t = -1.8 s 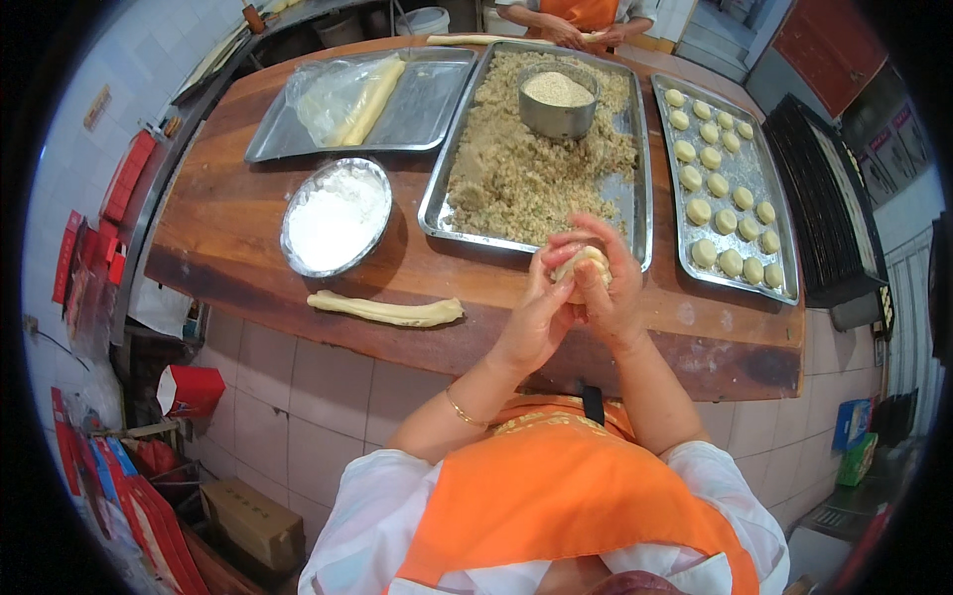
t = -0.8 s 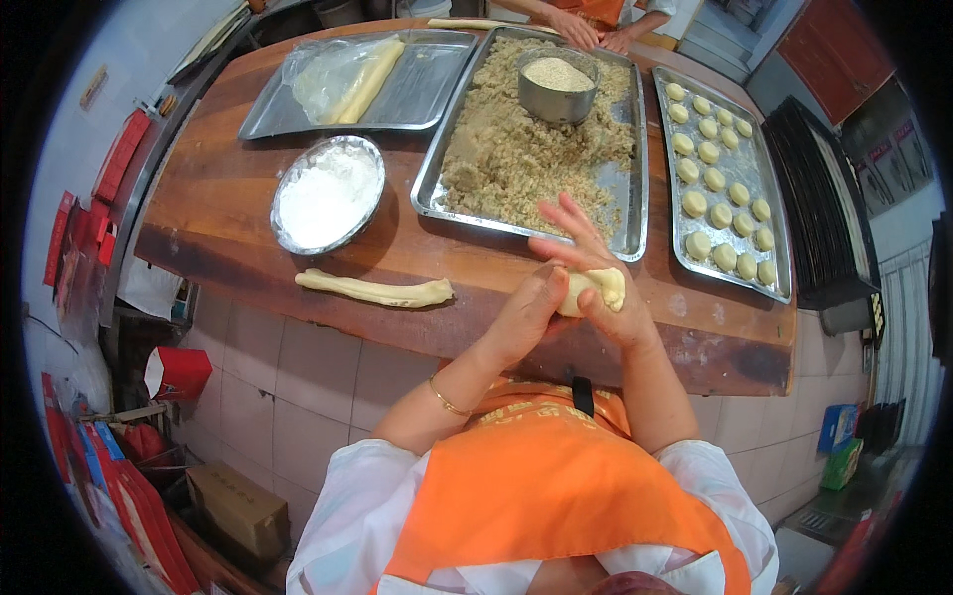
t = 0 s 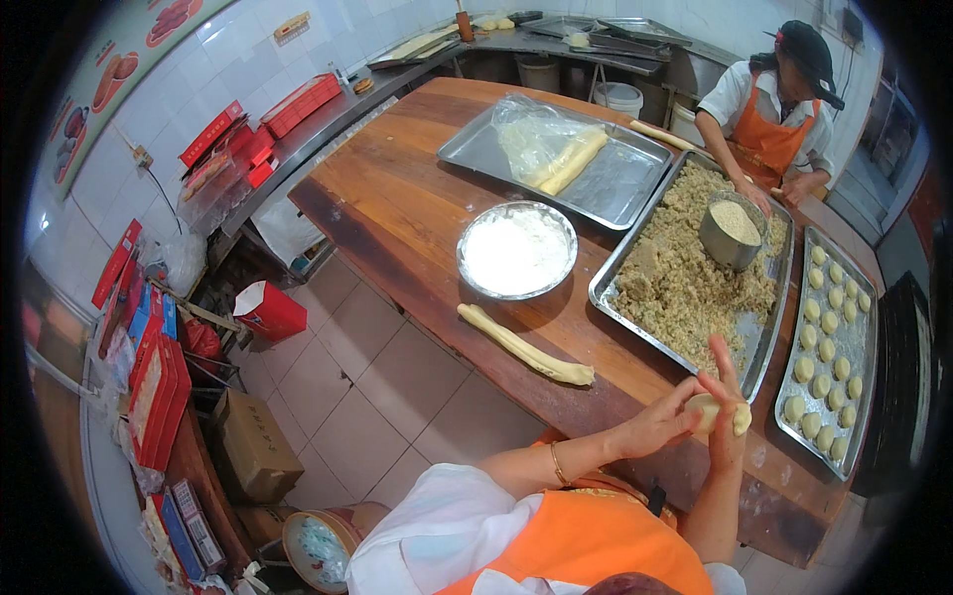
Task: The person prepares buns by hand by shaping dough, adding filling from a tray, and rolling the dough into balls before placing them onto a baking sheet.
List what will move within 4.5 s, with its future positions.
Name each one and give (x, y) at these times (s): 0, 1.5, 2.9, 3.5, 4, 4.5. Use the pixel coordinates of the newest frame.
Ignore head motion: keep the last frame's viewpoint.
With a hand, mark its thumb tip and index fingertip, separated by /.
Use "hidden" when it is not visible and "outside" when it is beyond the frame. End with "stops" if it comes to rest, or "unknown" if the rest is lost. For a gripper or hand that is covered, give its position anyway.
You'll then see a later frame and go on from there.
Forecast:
filled dough bun: (713, 414) (666, 395) (618, 410) (593, 409) (594, 411) (608, 396)
small dough scrap: hidden (711, 403) (693, 418) stops
left hand: (701, 414)/(711, 393) (662, 362)/(688, 379) (643, 426)/(650, 402) (661, 389)/(662, 365) (660, 390)/(663, 364) (642, 407)/(648, 386)
right hand: (738, 398)/(693, 379) (696, 405)/(701, 397) (685, 430)/(692, 407) (702, 445)/(718, 425) (701, 444)/(712, 428) (668, 444)/(687, 414)

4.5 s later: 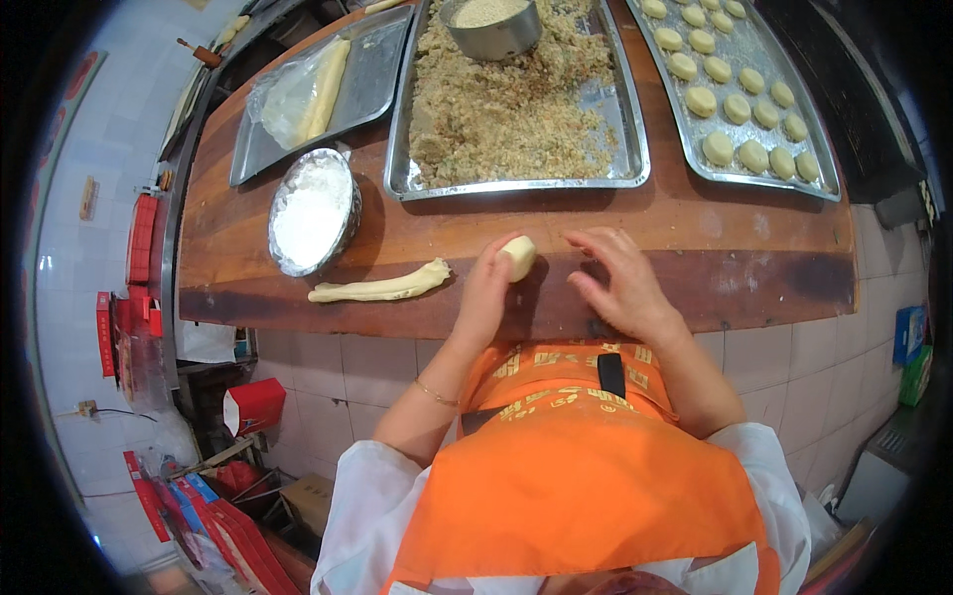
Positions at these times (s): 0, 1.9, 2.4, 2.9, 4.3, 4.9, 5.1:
filled dough bun: (517, 257) (737, 52) stops
long dough strip: (381, 287) (381, 287) (381, 287) (369, 296) (400, 282) stops
filled dough bun: hidden hidden hidden hidden (554, 226) (560, 245) (535, 273)
left hand: (521, 261)/(517, 234) (546, 203)/(556, 196) (446, 264)/(439, 238) (416, 300)/(405, 279) (528, 268)/(541, 235) (551, 255)/(555, 234) (495, 271)/(490, 249)
right hand: (578, 281)/(574, 237) (761, 49)/(770, 43) (555, 247)/(549, 240) (444, 278)/(427, 254) (555, 235)/(540, 219) (567, 244)/(571, 236) (545, 269)/(550, 260)

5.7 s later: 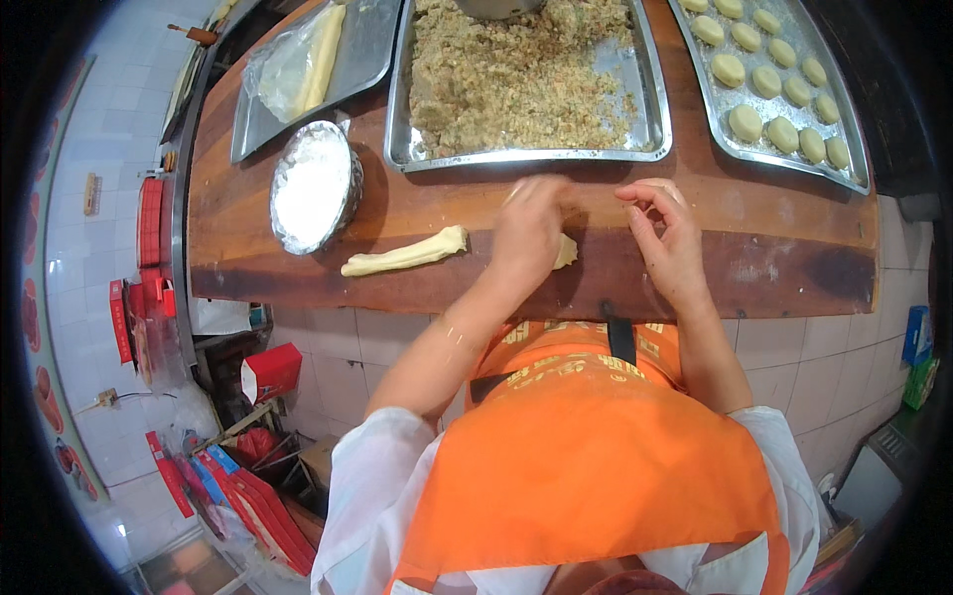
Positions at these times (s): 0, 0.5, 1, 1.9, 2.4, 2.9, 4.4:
filled dough bun: (561, 250) (554, 258) (557, 257) (560, 259) (562, 260) (537, 186) (510, 100)
lump of brown filling: hidden hidden hidden hidden (570, 61) (602, 54) hidden
left hand: (554, 216)/(569, 192) (603, 220)/(615, 173) (618, 258)/(637, 202) (628, 248)/(635, 196) (580, 261)/(584, 224) (519, 168)/(539, 153) (473, 74)/(524, 57)
right hand: (635, 211)/(626, 196) (664, 195)/(652, 183) (630, 131)/(629, 106) (537, 89)/(548, 81) (566, 40)/(568, 76) (618, 16)/(584, 23) (522, 110)/(518, 86)

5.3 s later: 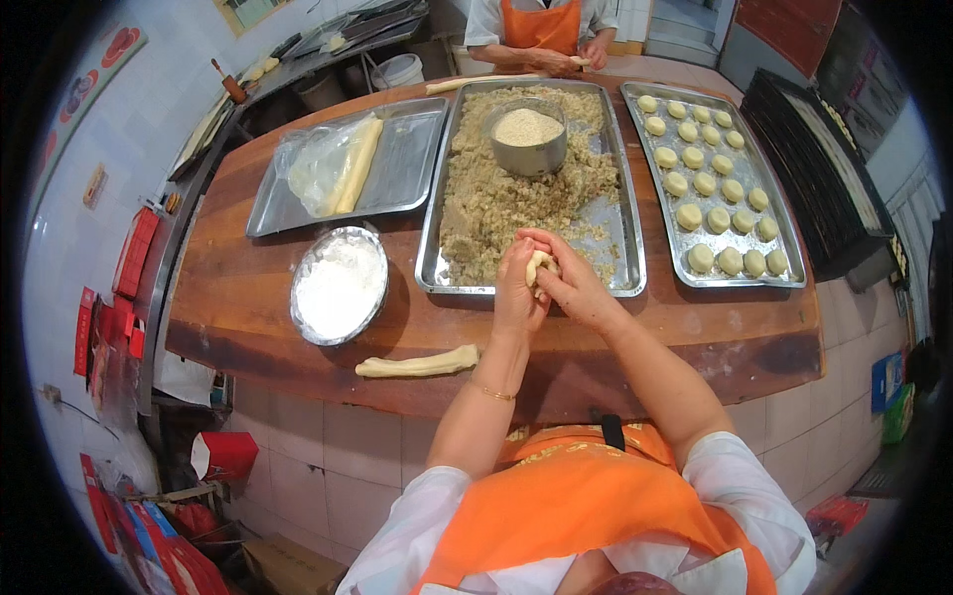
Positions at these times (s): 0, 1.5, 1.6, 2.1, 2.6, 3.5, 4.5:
filled dough bun: (541, 269) (569, 277) (573, 280) (594, 283) (586, 308) (588, 319) (561, 312)
left hand: (519, 240)/(537, 244) (543, 255)/(573, 245) (545, 260)/(576, 252) (544, 269)/(584, 265) (547, 290)/(582, 281) (573, 322)/(589, 294) (534, 306)/(564, 293)
right hand: (536, 271)/(523, 231) (542, 289)/(545, 219) (546, 288)/(551, 220) (566, 281)/(545, 273) (575, 286)/(535, 279) (591, 296)/(542, 304) (586, 308)/(592, 293)

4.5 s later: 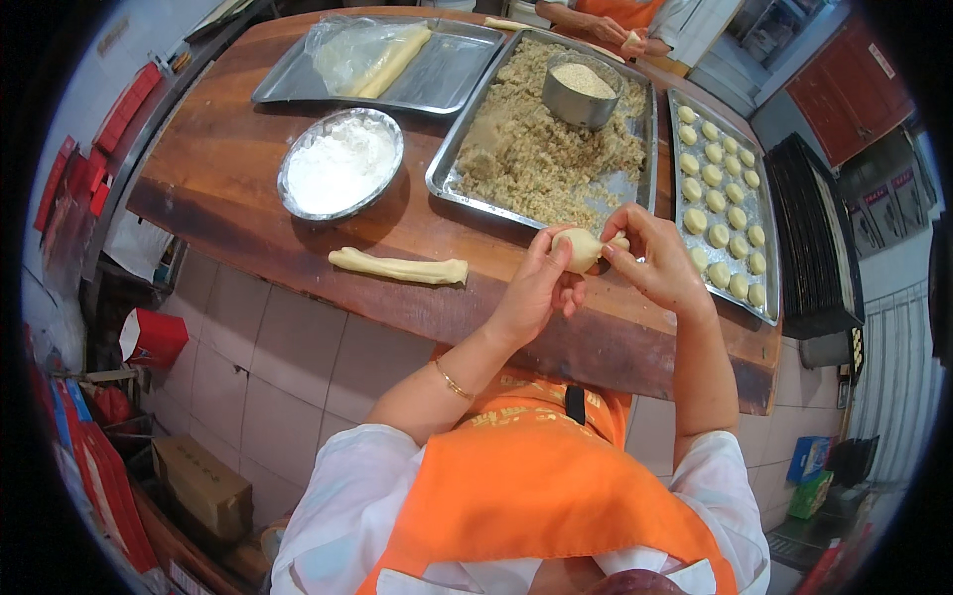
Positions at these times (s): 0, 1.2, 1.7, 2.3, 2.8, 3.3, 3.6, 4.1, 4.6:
filled dough bun: (576, 248) (572, 279) (532, 323) (520, 328) (511, 332) (522, 321) (526, 310) (721, 222) (750, 212)
small dough scrap: (618, 244) hidden (573, 310) (586, 305) stops
left hand: (553, 233)/(581, 234) (573, 254)/(587, 256) (546, 338)/(547, 304) (562, 292)/(564, 256) (554, 296)/(561, 257) (538, 336)/(545, 281) (530, 297)/(535, 281) (585, 257)/(595, 256) (557, 252)/(556, 258)
right hand: (604, 251)/(613, 240) (592, 279)/(597, 268) (570, 320)/(563, 300) (623, 322)/(625, 297) (628, 321)/(630, 300) (611, 332)/(610, 314) (559, 334)/(566, 291) (708, 227)/(727, 204) (746, 216)/(755, 200)

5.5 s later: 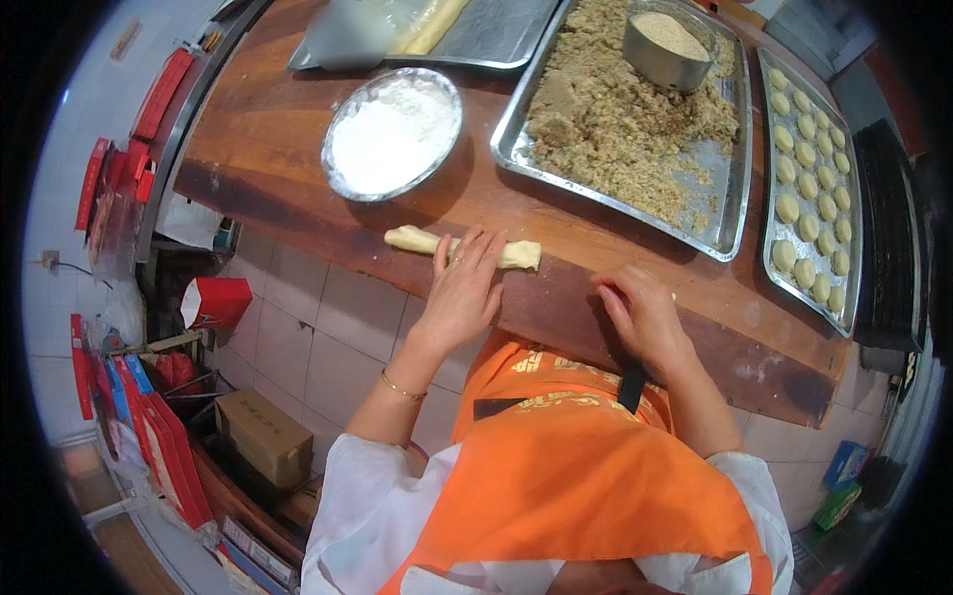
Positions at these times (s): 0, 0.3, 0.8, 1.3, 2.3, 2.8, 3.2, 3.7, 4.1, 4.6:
piece of dough: hidden hidden hidden (567, 258) (587, 298) (577, 316) (574, 301) (570, 282) (570, 284) (586, 310)
lump of brown filling: hidden hidden hidden hidden hidden hidden hidden hidden (624, 167) (656, 155)
left hand: (494, 281)/(498, 235) (494, 261)/(497, 239) (500, 264)/(501, 259) (514, 261)/(516, 236) (572, 264)/(591, 251) (637, 299)/(649, 248) (641, 300)/(653, 252) (647, 301)/(654, 261) (650, 302)/(656, 261) (647, 279)/(647, 238)
right hand: (601, 295)/(601, 281) (506, 266)/(501, 227) (507, 269)/(516, 250) (560, 257)/(540, 251) (615, 275)/(606, 262) (685, 266)/(684, 245) (712, 219)/(711, 204) (632, 169)/(637, 126) (615, 179)/(619, 162) (662, 125)/(649, 139)

